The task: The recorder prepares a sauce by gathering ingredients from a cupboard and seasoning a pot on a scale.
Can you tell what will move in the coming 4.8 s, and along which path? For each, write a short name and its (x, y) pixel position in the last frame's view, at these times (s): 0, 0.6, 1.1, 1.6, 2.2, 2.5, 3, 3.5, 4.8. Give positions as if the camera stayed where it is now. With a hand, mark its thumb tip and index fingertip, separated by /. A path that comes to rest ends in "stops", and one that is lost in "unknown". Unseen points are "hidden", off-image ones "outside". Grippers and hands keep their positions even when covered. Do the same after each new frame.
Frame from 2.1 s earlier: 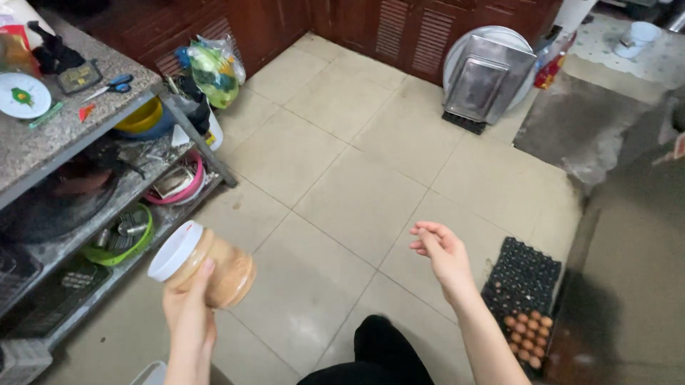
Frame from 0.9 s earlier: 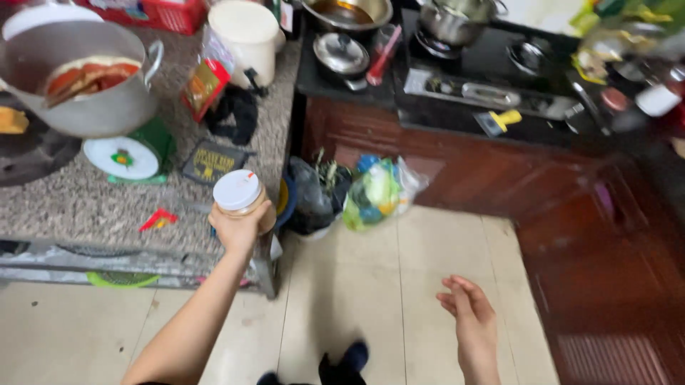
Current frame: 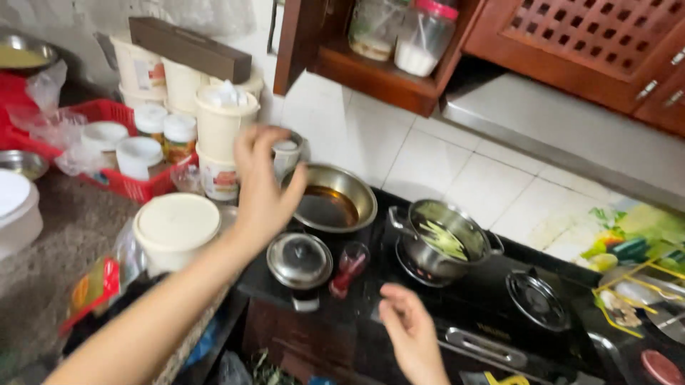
red-brown wooden cupboard door: (300, 32) outside outside outside outside outside outside (275, 11) (275, 11)
pink-lidded jar of white granules: (424, 37) (424, 37) (424, 37) (421, 35) (404, 24) (401, 25) (406, 29) (389, 32) (414, 147)
teal-lidded clear jar: (376, 27) (376, 27) outside outside outside outside outside outside outside
left hand: (297, 164)/(277, 127) (293, 19)/outside (282, 28)/outside (278, 32)/outside (274, 35)/outside (269, 37)/outside (280, 34)/outside (290, 32)/outside (375, 31)/outside
right hand: (382, 304)/(382, 289) (361, 69)/(380, 50) (329, 28)/(371, 13) (375, 24)/(427, 17) (345, 33)/(394, 19) (355, 19)/outside (385, 20)/outside (370, 34)/outside (421, 161)/(454, 129)

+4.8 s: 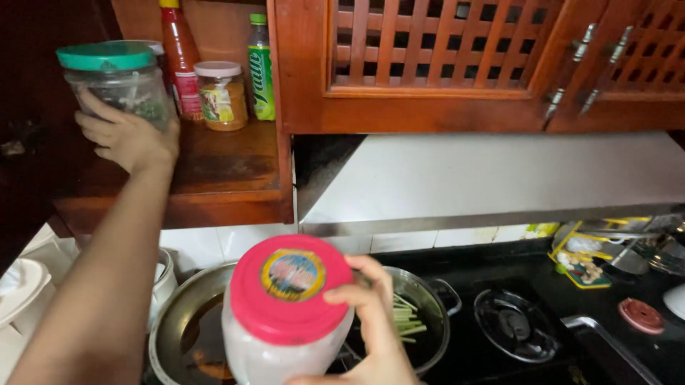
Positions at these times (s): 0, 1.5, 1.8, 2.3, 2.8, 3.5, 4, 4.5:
pink-lidded jar of white granules: (287, 321) hidden outside outside (50, 159) outside hidden hidden
teal-lidded clear jar: (120, 91) (228, 68) (228, 68) (228, 68) (228, 68) (228, 68) hidden hidden
white-lidded jar with green and red label: (153, 53) (153, 53) (147, 77) (152, 73) (91, 115) (119, 114) hidden hidden
left hand: (177, 120)/(76, 91) (149, 148)/(112, 122) (176, 114)/(124, 81) (181, 100)/(122, 82) (156, 150)/(40, 116) outside unknown
right hand: (299, 380)/(331, 292) (169, 171)/(197, 101) (179, 167)/(222, 118) (187, 167)/(214, 131) (196, 168)/(227, 140) (202, 173)/(221, 136) outside outside

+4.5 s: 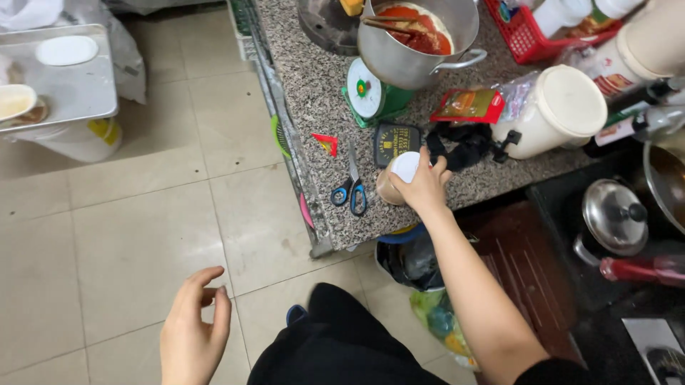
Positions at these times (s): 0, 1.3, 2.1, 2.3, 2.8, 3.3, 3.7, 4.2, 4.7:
clear jar of tan powder: (397, 180) (175, 54) (165, 40) (171, 35) (192, 28) (203, 34) (209, 28) (216, 25) (230, 24)
white round jar lid: (408, 167) (191, 45) outside outside (220, 8) (229, 13) (233, 6) (237, 2) (247, 0)
small wooden spoon: hidden hidden (196, 86) (200, 86) (183, 20) (202, 34) (205, 25) (233, 27) (258, 55)
left hand: (227, 290)/(222, 268) (204, 85)/(236, 102) (194, 41)/(218, 67) (207, 45)/(226, 62) (213, 30)/(241, 58) (218, 31)/(243, 60) (222, 23)/(249, 51) (228, 19)/(259, 46) (238, 20)/(270, 42)
right hand: (391, 177)/(426, 145) (179, 79)/(192, 27) (184, 67)/(209, 19) (185, 64)/(208, 21) (198, 21)/(208, 16) (211, 35)/(225, 43) (216, 32)/(222, 30) (247, 36)/(254, 36) (270, 57)/(273, 58)

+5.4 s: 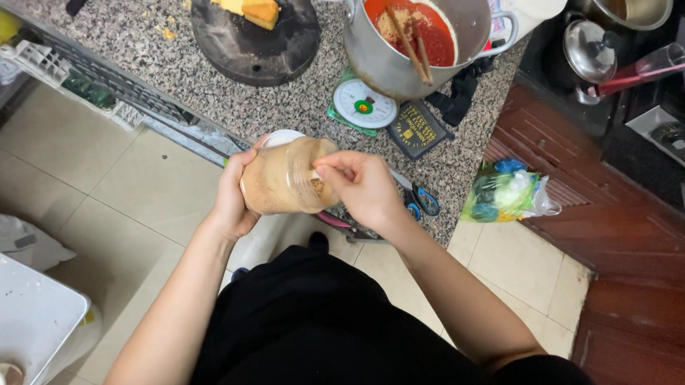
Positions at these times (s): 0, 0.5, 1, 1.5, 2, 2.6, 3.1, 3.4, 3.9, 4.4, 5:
clear jar of tan powder: (289, 176) (297, 135) (348, 33) (319, 39) (288, 97) (283, 116) (308, 120) (308, 114) (336, 81) (362, 44) (344, 37)
white round jar lid: (283, 137) hidden hidden hidden hidden hidden (285, 75) (284, 69) (303, 46) hidden hidden
small wooden spoon: (310, 175) (335, 110) outside outside (475, 18) (447, 3) (346, 115) (360, 97) (386, 65) (425, 18) outside
left hand: (249, 150)/(274, 135) (248, 113)/(299, 113) (289, 10)/(337, 20) (263, 24)/(315, 27) (235, 90)/(282, 85) (234, 101)/(280, 100) (254, 90)/(293, 77) (255, 84)/(293, 72) (282, 53)/(329, 63) (305, 15)/(354, 26) (293, 16)/(337, 20)
right hand: (321, 172)/(318, 168) (372, 104)/(366, 95) outside (512, 7)/(507, 1) (508, 26)/(505, 22) (489, 10)/(492, 1) (354, 111)/(350, 103) (353, 116)/(346, 108) (402, 62)/(393, 54) (461, 13)/(452, 2) outside

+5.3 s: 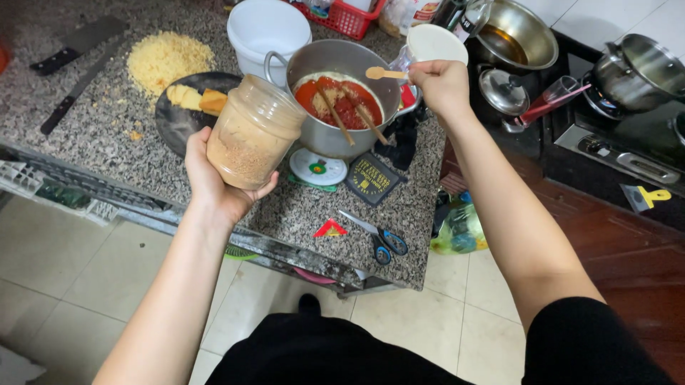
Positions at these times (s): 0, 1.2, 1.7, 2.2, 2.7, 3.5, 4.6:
clear jar of tan powder: (254, 133) (244, 172) (252, 158) (275, 118) (258, 125) (254, 142) (268, 129)
small wooden spoon: (386, 74) hidden hidden (331, 82) (386, 82) (311, 99) (317, 102)
left hand: (208, 128)/(248, 121) (194, 158)/(239, 156) (199, 145)/(246, 144) (222, 106)/(267, 108) (212, 117)/(254, 114) (204, 131)/(250, 131) (217, 116)/(262, 116)
right hand: (410, 72)/(409, 70) (283, 156)/(277, 150) (294, 140)/(289, 133) (358, 83)/(352, 74) (409, 83)/(409, 78) (346, 90)/(345, 80) (338, 99)/(333, 92)

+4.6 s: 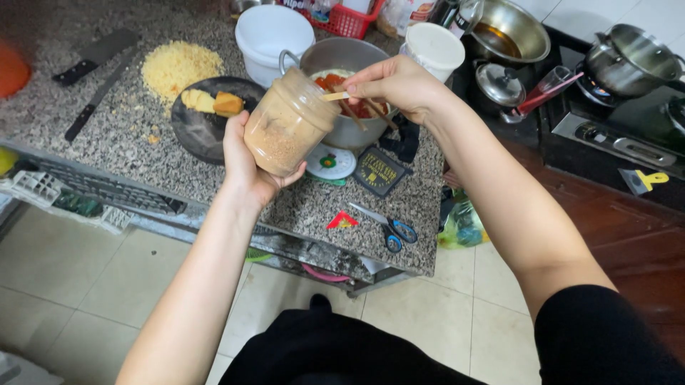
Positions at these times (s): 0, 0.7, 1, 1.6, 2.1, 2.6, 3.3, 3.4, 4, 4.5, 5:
clear jar of tan powder: (290, 123) (282, 121) (274, 128) (272, 136) (287, 143) (290, 139) (302, 119) (293, 122) (248, 150) (247, 167) (242, 223)
small wooden spoon: (333, 96) (385, 69) (397, 79) (353, 68) hidden hidden (365, 70) (381, 67) (396, 88) (319, 103) (261, 210)
left hand: (244, 111)/(283, 111) (243, 114)/(278, 110) (232, 124)/(268, 120) (227, 129)/(267, 126) (240, 131)/(281, 133) (245, 127)/(285, 128) (260, 112)/(297, 109) (254, 115)/(289, 112) (210, 154)/(247, 141) (207, 168)/(246, 157) (205, 222)/(254, 208)
right hand: (352, 92)/(347, 87) (412, 69)/(410, 65) (419, 76)/(419, 70) (389, 67)/(398, 63) (323, 118)/(318, 110) (331, 121)/(325, 116) (396, 73)/(391, 67) (409, 70)/(404, 65) (413, 88)/(408, 83) (358, 98)/(357, 88) (263, 190)/(249, 168)

